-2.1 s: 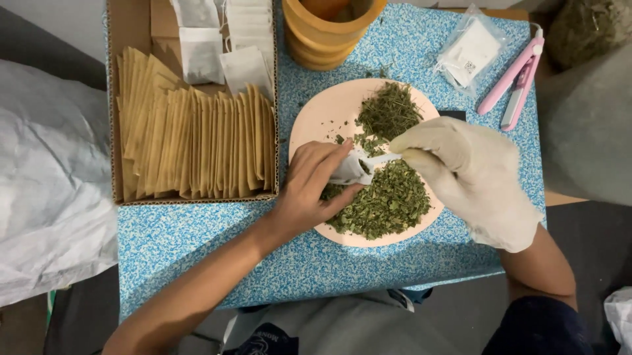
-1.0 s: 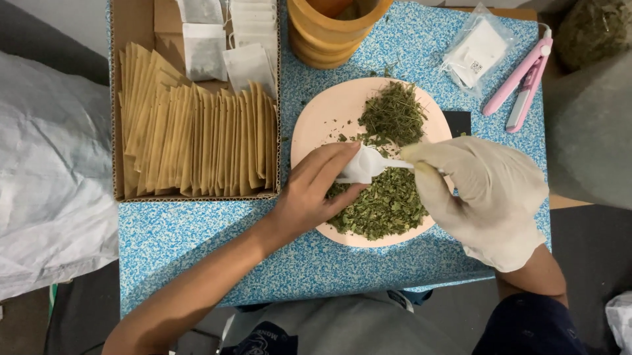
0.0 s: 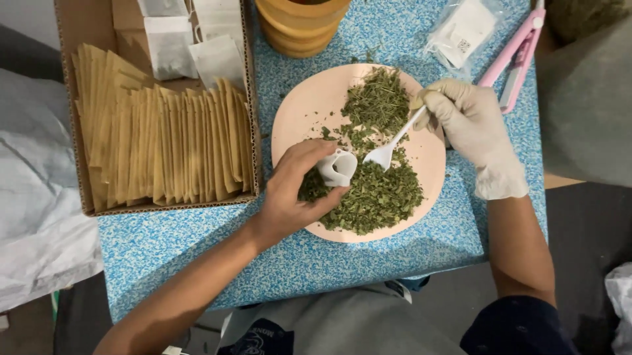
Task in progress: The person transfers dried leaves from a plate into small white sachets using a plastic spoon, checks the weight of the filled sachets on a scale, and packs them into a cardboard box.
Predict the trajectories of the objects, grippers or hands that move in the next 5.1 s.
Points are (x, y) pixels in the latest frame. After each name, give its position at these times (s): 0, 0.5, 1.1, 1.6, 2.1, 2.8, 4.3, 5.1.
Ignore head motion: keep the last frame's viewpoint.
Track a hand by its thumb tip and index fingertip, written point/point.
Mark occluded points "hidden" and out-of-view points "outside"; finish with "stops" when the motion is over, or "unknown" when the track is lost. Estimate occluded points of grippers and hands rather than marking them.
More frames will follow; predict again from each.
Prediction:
white plastic spoon: (397, 139) (391, 135) (404, 122) (412, 139) (405, 150) (382, 174) (411, 122) (392, 152)
left hand: (349, 185)/(334, 147) (347, 184)/(330, 145) (343, 180)/(325, 140) (346, 189)/(332, 144) (348, 191)/(334, 146) (342, 184)/(325, 142) (337, 185)/(316, 138) (338, 186)/(316, 139)
right hand: (422, 95)/(416, 108) (420, 87)/(412, 102) (447, 73)/(433, 88) (488, 91)/(463, 103) (492, 141)/(466, 133) (436, 221)/(426, 187) (483, 61)/(454, 80) (475, 166)/(448, 147)

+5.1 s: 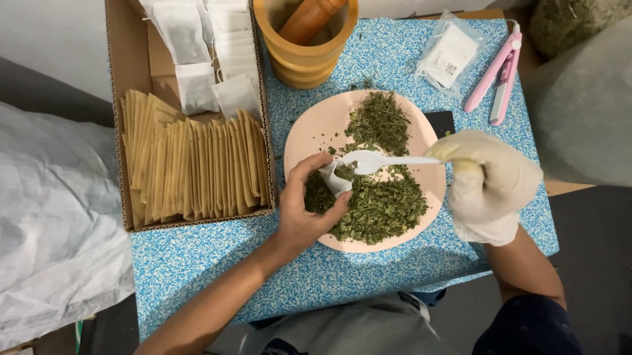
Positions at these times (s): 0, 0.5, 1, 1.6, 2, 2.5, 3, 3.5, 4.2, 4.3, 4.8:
white plastic spoon: (392, 161) (414, 138) (375, 201) stops
white drawstring sachet: (338, 178) (332, 186) (365, 150) (430, 107) (399, 161) (380, 158) (380, 155) (368, 152) (356, 169) (365, 177) (392, 185)
small black digital scale: (441, 128) (441, 128) (441, 128) (441, 128) (441, 128) (451, 137) (468, 156) stops
left hand: (347, 196)/(325, 155) (319, 179)/(327, 152) (374, 138)/(404, 116) (390, 156)/(389, 179) (411, 136)/(407, 150) (373, 134)/(377, 142) (362, 140)/(371, 125) (348, 133)/(357, 124) (330, 151)/(338, 141) (342, 162)/(353, 151) (381, 172)/(390, 169)
right hand: (464, 166)/(441, 153) (486, 142)/(461, 133) (385, 252)/(381, 220) (448, 112)/(448, 93) (403, 162)/(403, 156) (450, 170)/(433, 99) (485, 173)/(494, 123) (477, 160)/(471, 132) (472, 150)/(470, 133) (491, 142)/(474, 134) (491, 139)/(474, 129)

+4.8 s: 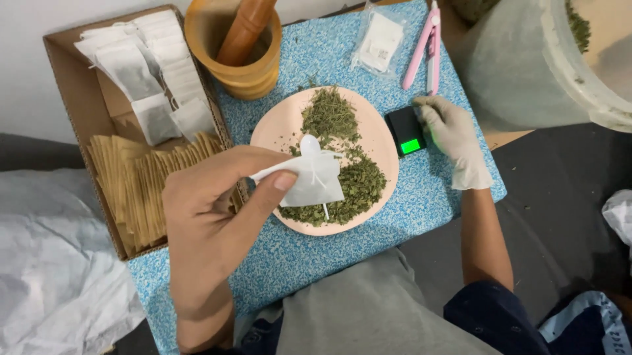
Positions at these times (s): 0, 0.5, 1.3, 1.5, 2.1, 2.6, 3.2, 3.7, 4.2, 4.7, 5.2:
white drawstring sachet: (310, 177) (340, 159) (346, 150) (343, 158) (405, 148) (411, 110) (407, 115) stops
left hand: (291, 172)/(302, 166) (328, 154)/(336, 148) (340, 136)/(337, 120) (344, 139)/(345, 138) (398, 141)/(391, 143) (397, 92)/(398, 99) (386, 98)/(385, 107) (386, 96)/(382, 98) (384, 94)/(379, 100) (384, 100)/(375, 107) (385, 102)/(375, 108)
right hand: (427, 110)/(413, 103) (439, 100)/(434, 89) (350, 151)/(355, 152) (348, 144)/(343, 143) (404, 138)/(407, 136) (425, 104)/(427, 94) (417, 109)/(420, 99) (430, 100)/(426, 103) stops

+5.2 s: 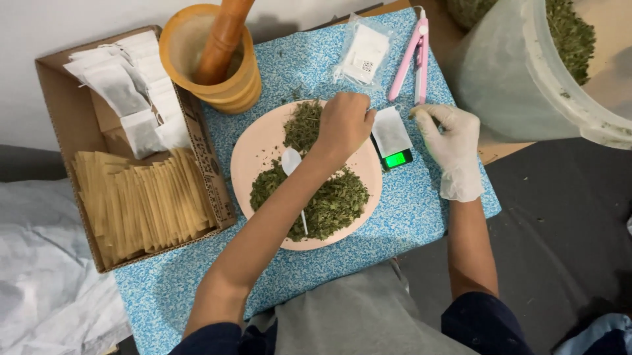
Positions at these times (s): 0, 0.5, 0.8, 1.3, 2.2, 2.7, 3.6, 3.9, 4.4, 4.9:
white drawstring sachet: (390, 131) (390, 131) (390, 131) (390, 131) (390, 131) (390, 131) (397, 129) (386, 126) (146, 142) (123, 111)
left hand: (371, 113)/(362, 119) (371, 111)/(364, 114) (371, 112)/(366, 113) (372, 110)/(365, 114) (371, 111)/(360, 124) (374, 111)/(360, 123) (385, 116)/(383, 122) (364, 106)/(364, 114) (126, 118)/(138, 144) (110, 122)/(116, 115)
right hand: (416, 110)/(413, 112) (418, 108)/(414, 115) (417, 109)/(414, 113) (414, 110)/(414, 117) (418, 107)/(424, 128) (417, 111)/(427, 125) (418, 117)/(421, 102) (370, 145)/(374, 128) (150, 126)/(145, 114) (133, 106)/(113, 103)

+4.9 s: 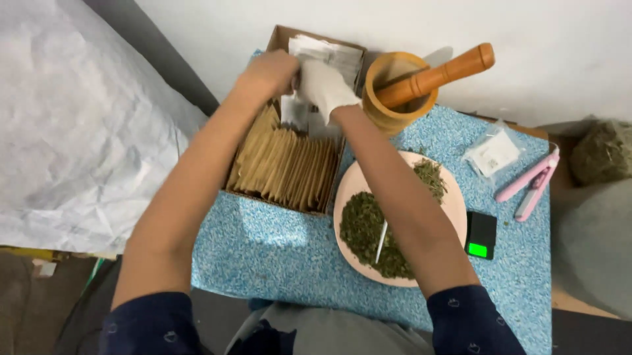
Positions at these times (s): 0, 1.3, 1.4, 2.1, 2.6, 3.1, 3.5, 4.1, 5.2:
white drawstring sachet: (299, 87) (298, 65) (298, 63) (297, 64) (299, 62) (301, 60) hidden hidden hidden
filled white sachet: (294, 111) (300, 86) (301, 82) (298, 83) (301, 78) (302, 81) (310, 72) stops
left hand: (283, 88)/(289, 86) (289, 76)/(298, 60) (292, 67)/(298, 58) (283, 67)/(292, 64) (287, 61)/(301, 61) (275, 66)/(293, 30) (294, 80)/(297, 35) (500, 155)/(510, 160) (497, 152)/(502, 161)
right hand: (311, 88)/(297, 78) (313, 51)/(310, 60) (312, 54)/(310, 64) (322, 57)/(310, 61) (315, 61)/(312, 61) (332, 56)/(318, 52) (340, 105)/(354, 98) (515, 175)/(517, 174) (499, 173)/(508, 170)

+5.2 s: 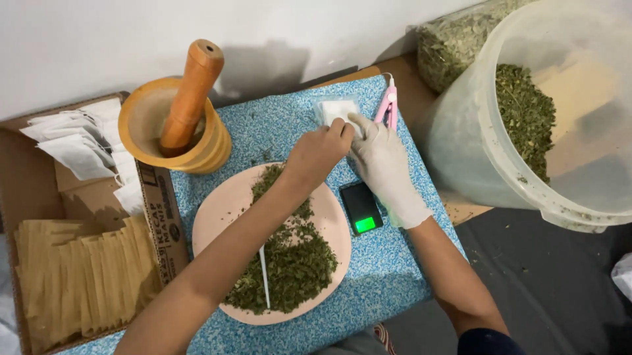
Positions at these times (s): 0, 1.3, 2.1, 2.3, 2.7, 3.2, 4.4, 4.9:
white drawstring sachet: hidden (342, 141) (279, 225) (274, 219) (264, 262) (247, 272) (236, 268) (233, 269)
clear plastic packet of empty sachets: (339, 116) (342, 120) (328, 136) stops
left hand: (330, 132)/(338, 140) (341, 152)/(347, 134) (254, 226)/(255, 211) (254, 273)/(251, 262) (252, 289)/(248, 289) (244, 299)/(240, 284) (244, 289)/(230, 229) (261, 262)/(268, 242)
right hand: (349, 147)/(353, 141) (348, 141)/(350, 147) (304, 219)/(303, 212) (288, 243)/(291, 238) (270, 292)/(269, 284) (249, 303)/(242, 301) (248, 242)/(233, 225) (225, 265)/(214, 238)

